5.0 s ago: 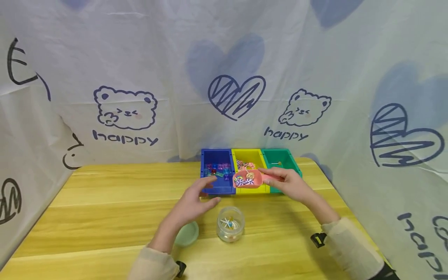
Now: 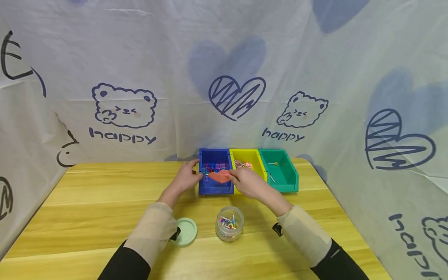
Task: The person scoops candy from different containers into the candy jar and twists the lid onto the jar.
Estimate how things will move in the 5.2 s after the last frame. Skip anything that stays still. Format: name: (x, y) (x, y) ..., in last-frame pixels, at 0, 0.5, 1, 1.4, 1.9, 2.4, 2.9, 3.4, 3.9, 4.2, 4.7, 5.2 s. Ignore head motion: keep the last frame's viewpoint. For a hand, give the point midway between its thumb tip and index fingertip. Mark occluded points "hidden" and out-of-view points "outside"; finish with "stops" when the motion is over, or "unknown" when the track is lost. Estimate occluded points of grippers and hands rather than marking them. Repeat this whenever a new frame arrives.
pink plastic scoop: (222, 177) (219, 180) (218, 179) (218, 175) (217, 170) (218, 167) (217, 164) (219, 162) (213, 161) (212, 161) (212, 169) (213, 176)
scoopful of blue and purple wrapped candies: (216, 166) (216, 166) (216, 166) (216, 166) (216, 166) (216, 166) (216, 166) (206, 164) (205, 160) (204, 159) (205, 167) (207, 176)
right hand: (226, 175) (225, 179) (219, 176) (220, 174) (219, 170) (223, 167) (222, 162) (222, 156) (217, 155) (215, 155) (216, 162) (217, 169)

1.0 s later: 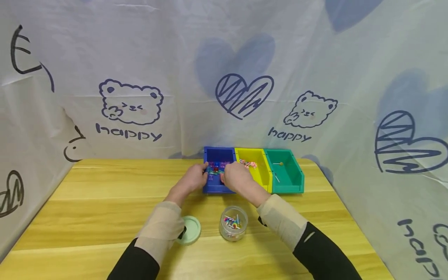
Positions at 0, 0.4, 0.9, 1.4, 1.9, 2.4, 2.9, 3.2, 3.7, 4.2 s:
pink plastic scoop: (223, 178) (222, 174) (222, 168) (223, 166) (222, 163) (223, 161) (218, 159) (216, 160) (216, 168) (218, 175)
scoopful of blue and purple wrapped candies: (218, 166) (218, 166) (218, 166) (218, 166) (218, 166) (212, 164) (212, 160) (211, 159) (212, 167) (214, 176)
right hand: (224, 175) (225, 173) (224, 169) (228, 166) (227, 161) (227, 155) (222, 154) (220, 154) (221, 161) (222, 168)

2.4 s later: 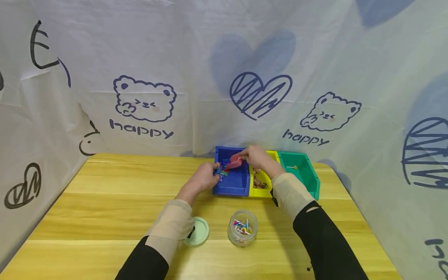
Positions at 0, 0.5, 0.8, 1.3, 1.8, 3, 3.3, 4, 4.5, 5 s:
pink plastic scoop: (234, 162) (229, 160) (227, 160) (227, 168) (228, 176) (229, 176) (230, 173) (232, 170) (235, 167) (239, 165)
scoopful of blue and purple wrapped candies: (224, 168) (224, 163) (223, 163) (223, 172) (225, 181) (227, 178) (227, 175) (229, 171) (232, 168) (236, 165)
right hand: (238, 155) (233, 154) (231, 154) (232, 162) (233, 169) (238, 170) (239, 169) (241, 167) (245, 166) (251, 164)

